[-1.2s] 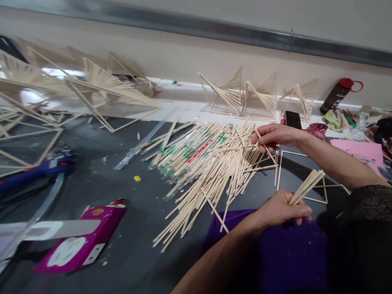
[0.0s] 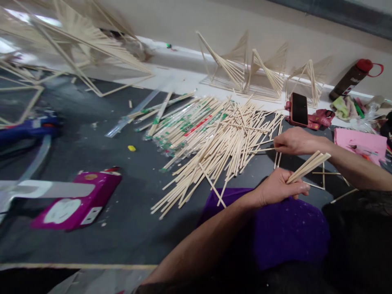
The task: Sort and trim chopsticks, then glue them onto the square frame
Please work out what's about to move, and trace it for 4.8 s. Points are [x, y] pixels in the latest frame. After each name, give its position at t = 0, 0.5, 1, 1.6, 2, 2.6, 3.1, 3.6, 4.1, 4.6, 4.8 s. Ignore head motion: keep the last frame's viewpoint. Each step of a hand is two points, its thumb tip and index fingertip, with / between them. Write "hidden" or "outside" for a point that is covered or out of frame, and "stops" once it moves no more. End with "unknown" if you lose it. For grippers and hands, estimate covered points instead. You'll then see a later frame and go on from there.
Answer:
bundle of wooden chopsticks: [305, 169] [284, 151] [297, 165] [296, 161] [283, 152] [280, 147] [270, 146] [275, 150] [276, 149] [280, 152] [281, 155]
single wooden chopstick: [265, 149] [290, 130] [271, 136] [262, 142] [278, 132] [296, 153] [292, 148] [291, 150] [295, 152] [297, 156] [300, 157]
left hand: [310, 188]/[305, 197] [298, 163]/[293, 175] [302, 175]/[298, 185] [300, 171]/[299, 179] [293, 162]/[292, 172] [294, 163]/[289, 166] [290, 161]/[285, 163] [291, 165]/[284, 165] [292, 166]/[287, 169] [296, 169]/[292, 172] [297, 170]/[292, 172]
right hand: [279, 148]/[279, 152] [307, 127]/[306, 133] [283, 132]/[282, 138] [273, 140]/[272, 141] [291, 125]/[289, 128] [304, 143]/[302, 143] [305, 135]/[298, 131] [303, 136]/[296, 136] [318, 129]/[307, 132] [328, 137]/[322, 134] [312, 145]/[307, 145]

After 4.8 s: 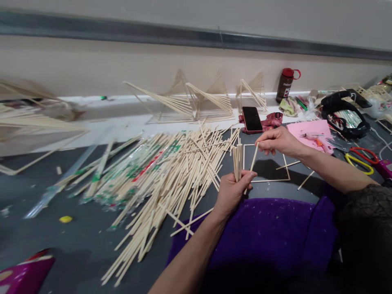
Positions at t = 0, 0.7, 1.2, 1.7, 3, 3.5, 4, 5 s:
bundle of wooden chopsticks: [238, 165] [242, 165] [234, 162] [248, 168] [253, 169] [254, 170] [254, 171] [257, 172]
single wooden chopstick: [253, 161] [253, 161] [240, 130] [190, 108] [198, 109] [200, 108] [200, 109] [198, 112]
left hand: [254, 174]/[254, 177] [255, 173]/[258, 179] [247, 169]/[254, 175] [253, 176]/[259, 186] [254, 177]/[261, 185] stops
right hand: [255, 147]/[255, 148] [255, 146]/[256, 148] [239, 111]/[243, 113] [190, 100]/[187, 101] [199, 95]/[200, 98] [199, 97]/[199, 100] [198, 99]/[197, 103] [193, 106]/[196, 111]

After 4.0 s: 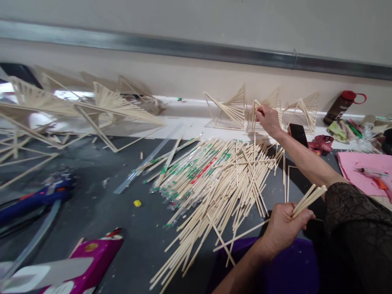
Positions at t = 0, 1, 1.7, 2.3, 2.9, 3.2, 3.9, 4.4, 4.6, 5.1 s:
bundle of wooden chopsticks: [306, 201] [310, 204] [315, 210] [312, 208] [296, 196] [297, 195] [298, 193] stops
single wooden chopstick: [255, 121] [259, 126] [268, 145] hidden hidden hidden hidden hidden hidden hidden
single wooden chopstick: hidden hidden hidden hidden hidden hidden [258, 155] [257, 150] [259, 142] [268, 137]
left hand: [310, 212]/[312, 224] [313, 213]/[313, 225] [316, 218]/[318, 229] [315, 217]/[317, 225] [308, 204]/[308, 215] [308, 205]/[308, 219] [308, 204]/[310, 214] stops
right hand: [256, 112]/[254, 115] [258, 121]/[257, 125] [276, 141]/[275, 143] [277, 138]/[276, 139] [277, 158]/[279, 163] [272, 144]/[270, 144] [268, 151]/[267, 153] [258, 147]/[259, 147] [262, 134]/[263, 129] [279, 122]/[280, 119]

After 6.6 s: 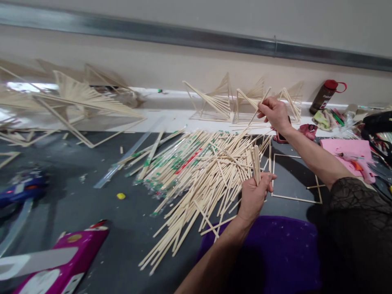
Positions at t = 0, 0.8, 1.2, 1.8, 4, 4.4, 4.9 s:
bundle of wooden chopsticks: [256, 166] [256, 167] [257, 167] [257, 168] [256, 167] [256, 163] [266, 164]
single wooden chopstick: [257, 111] [242, 116] [241, 112] [238, 111] [235, 113] [276, 125] [335, 160]
left hand: [272, 172]/[275, 178] [269, 172]/[275, 180] [269, 173]/[275, 180] [269, 172]/[274, 180] [270, 173]/[274, 180] [275, 171]/[275, 177] [286, 175]/[281, 178]
right hand: [259, 104]/[260, 108] [243, 108]/[242, 113] [242, 106]/[240, 111] [238, 106]/[238, 114] [239, 107]/[237, 110] [275, 118]/[272, 125] [337, 159]/[332, 165]

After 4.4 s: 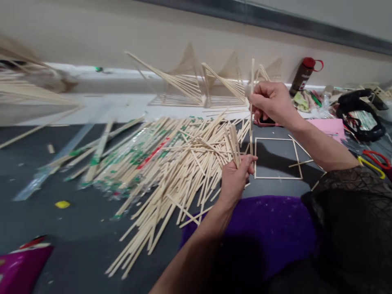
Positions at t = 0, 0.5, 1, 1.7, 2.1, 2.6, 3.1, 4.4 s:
bundle of wooden chopsticks: [234, 148] [244, 147] [241, 147] [246, 131] [237, 131] [221, 122] [231, 184] [194, 200]
single wooden chopstick: [252, 105] [311, 137] [304, 149] [302, 149] [302, 150] [304, 149] stops
left hand: [254, 154]/[256, 160] [265, 156]/[261, 161] [247, 159]/[243, 163] [250, 142]/[239, 142] [235, 143]/[227, 140] [217, 139]/[208, 133] [224, 195]/[216, 197] [189, 214]/[189, 207]
right hand: [249, 96]/[248, 105] [313, 135]/[309, 142] [310, 160]/[307, 154] [315, 157]/[310, 151] [316, 159]/[312, 153] [316, 158]/[313, 156] stops

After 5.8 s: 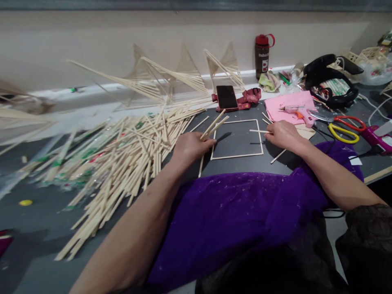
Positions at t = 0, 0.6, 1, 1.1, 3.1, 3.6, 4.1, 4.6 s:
bundle of wooden chopsticks: [212, 128] [215, 130] [194, 115] [166, 108] [180, 132] [181, 131] [182, 131] [167, 102]
single wooden chopstick: [261, 131] [255, 129] [249, 113] [239, 111] [223, 110] [230, 108] [240, 107] [254, 104]
left hand: [214, 139]/[208, 143] [214, 144]/[210, 147] [203, 132]/[203, 137] [194, 125]/[195, 134] [178, 144]/[174, 150] [179, 145]/[175, 151] [181, 144]/[175, 151] [198, 123]/[195, 127]
right hand: [267, 134]/[270, 137] [261, 133]/[264, 134] [254, 118]/[259, 119] [248, 114]/[249, 115] [231, 114]/[233, 111] unknown

